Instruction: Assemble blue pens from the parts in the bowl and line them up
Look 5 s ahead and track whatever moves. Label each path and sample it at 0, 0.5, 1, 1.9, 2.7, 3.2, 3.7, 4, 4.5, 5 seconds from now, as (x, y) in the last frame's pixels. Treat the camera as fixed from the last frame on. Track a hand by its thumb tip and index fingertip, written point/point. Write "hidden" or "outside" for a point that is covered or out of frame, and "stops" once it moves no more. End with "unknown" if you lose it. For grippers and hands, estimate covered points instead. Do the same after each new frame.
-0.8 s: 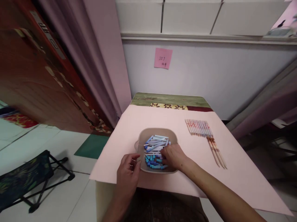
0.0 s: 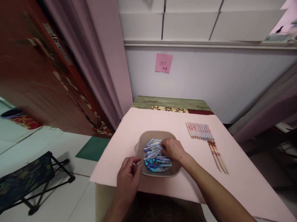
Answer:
beige pen barrel with pointed tip: hidden hidden hidden (160, 141) (150, 148) (144, 148) (145, 149) (144, 148) (146, 150) (146, 152)
left hand: (141, 164)/(141, 162) (154, 142)/(158, 142) (145, 146)/(145, 142) (150, 156)/(153, 152) (151, 147)/(153, 147) (146, 147)/(148, 148) (145, 146)/(145, 144) (143, 147)/(144, 144) (146, 149)/(147, 145) (147, 150)/(148, 148)
right hand: (164, 149)/(163, 148) (162, 147)/(156, 145) (166, 141)/(166, 143) (168, 143)/(166, 138) (161, 150)/(157, 150) (168, 152)/(161, 149) (172, 145)/(169, 144) (167, 154)/(163, 150) (160, 155)/(159, 158) (161, 152)/(160, 153)

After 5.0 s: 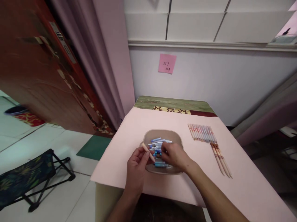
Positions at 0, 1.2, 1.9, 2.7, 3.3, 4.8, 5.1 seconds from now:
beige pen barrel with pointed tip: (148, 152) (156, 156) (142, 153) (175, 148) hidden (152, 160) (146, 156)
small white pen clicker: hidden (178, 142) (181, 140) (193, 143) (195, 144) (163, 153) hidden
left hand: (150, 151)/(150, 149) (156, 151)/(158, 151) (140, 149)/(140, 145) (173, 151)/(177, 151) (169, 152)/(173, 151) (163, 158)/(164, 154) (160, 152)/(158, 148)
right hand: (163, 153)/(162, 154) (181, 142)/(182, 141) (184, 142)/(185, 141) (195, 143)/(192, 142) (197, 144)/(195, 143) (171, 155)/(164, 152) (170, 153)/(167, 151)

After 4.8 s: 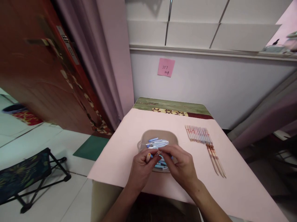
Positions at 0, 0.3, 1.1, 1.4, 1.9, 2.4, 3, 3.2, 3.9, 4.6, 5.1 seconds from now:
beige pen barrel with pointed tip: (148, 158) (143, 153) (142, 149) (135, 147) (137, 151) (134, 150) (149, 150) (148, 149) (155, 150) (161, 154) (149, 149)
beige pen top with orange end: hidden (153, 146) (153, 149) (160, 146) (149, 154) (145, 152) hidden hidden hidden hidden (158, 148)
white pen refill: hidden hidden hidden hidden hidden hidden (165, 131) (164, 133) (178, 139) (167, 143) (147, 146)
left hand: (159, 156)/(161, 152) (157, 150)/(155, 147) (156, 145)/(152, 145) (145, 143)/(144, 143) (148, 147)/(149, 148) (145, 146)/(147, 146) (159, 149)/(159, 151) (158, 149)/(159, 151) (164, 151)/(165, 156) (167, 153)/(168, 156) (159, 147)/(160, 147)
right hand: (167, 153)/(160, 149) (166, 151)/(164, 149) (156, 152)/(154, 155) (162, 151)/(161, 152) (154, 156)/(152, 157) (164, 142)/(164, 143) (164, 133)/(165, 136) (162, 138)/(162, 133) (179, 136)/(172, 136) (165, 142)/(164, 148) (162, 153)/(163, 149)

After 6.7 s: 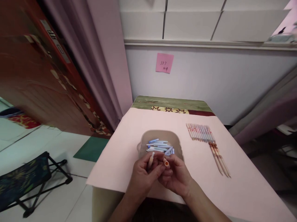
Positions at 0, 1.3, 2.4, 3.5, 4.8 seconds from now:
beige pen barrel with pointed tip: (150, 163) (137, 155) (138, 156) (148, 158) (147, 155)
beige pen top with orange end: (166, 163) (148, 149) (149, 150) (159, 154) (163, 147)
white pen refill: (152, 158) (137, 152) (139, 152) (150, 154) (149, 153)
left hand: (165, 164)/(164, 157) (151, 153)/(148, 150) (152, 153)/(150, 151) (162, 157)/(161, 155) (150, 154)/(151, 156)
right hand: (165, 159)/(161, 159) (170, 153)/(168, 155) (164, 152)/(163, 153) (162, 147)/(160, 146) (167, 148)/(166, 146)

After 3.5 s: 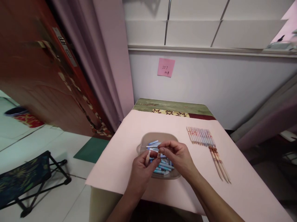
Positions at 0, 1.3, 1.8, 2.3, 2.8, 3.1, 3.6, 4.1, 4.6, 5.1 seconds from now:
beige pen barrel with pointed tip: (147, 160) (146, 156) (149, 159) (150, 160) (151, 160) (152, 159) (152, 160) (152, 161) (154, 161) (161, 169)
beige pen top with orange end: (158, 156) (162, 149) (164, 154) (165, 154) (161, 155) (162, 155) (162, 157) (161, 158) (161, 153) (167, 147)
small white pen clicker: (159, 153) hidden hidden hidden hidden hidden hidden hidden (167, 145) (170, 139)
left hand: (161, 159)/(160, 157) (149, 155)/(150, 158) (149, 160)/(151, 162) (150, 160)/(150, 163) (152, 161)/(155, 159) (152, 161)/(156, 159) (152, 163)/(154, 159) (152, 163)/(156, 160) (158, 161)/(160, 161) (165, 156)/(168, 157)
right hand: (160, 149)/(159, 148) (166, 150)/(165, 148) (166, 154)/(165, 152) (166, 154)/(165, 153) (164, 154)/(164, 155) (165, 154)/(164, 155) (164, 156)/(164, 157) (163, 157)/(163, 159) (163, 157)/(161, 150) (166, 153)/(162, 151)

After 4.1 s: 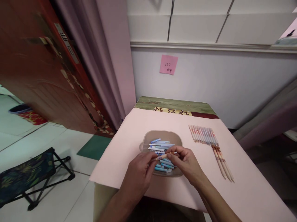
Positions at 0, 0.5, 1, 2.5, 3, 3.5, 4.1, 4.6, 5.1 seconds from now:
beige pen barrel with pointed tip: (155, 159) (157, 158) (165, 166) (167, 172) (159, 179) (153, 167) (145, 169) (141, 153) (128, 147)
beige pen top with orange end: (164, 156) (164, 151) (171, 145) (169, 147) (162, 150) (155, 153) (163, 165) (158, 160) (142, 146)
small white pen clicker: hidden (171, 143) (173, 137) (169, 138) (162, 140) hidden hidden hidden hidden
left hand: (156, 161)/(160, 158) (162, 159)/(164, 159) (169, 154)/(172, 155) (170, 159)/(172, 163) (165, 166)/(166, 164) (158, 167)/(155, 172) (150, 166)/(148, 165) (149, 155)/(149, 154) (136, 148)/(136, 147)
right hand: (167, 155)/(166, 156) (167, 155)/(164, 148) (170, 151)/(166, 149) (166, 152)/(165, 153) (162, 161)/(157, 161) (154, 162)/(155, 162) (160, 167)/(161, 164) (161, 165)/(160, 160) (169, 148)/(166, 145)

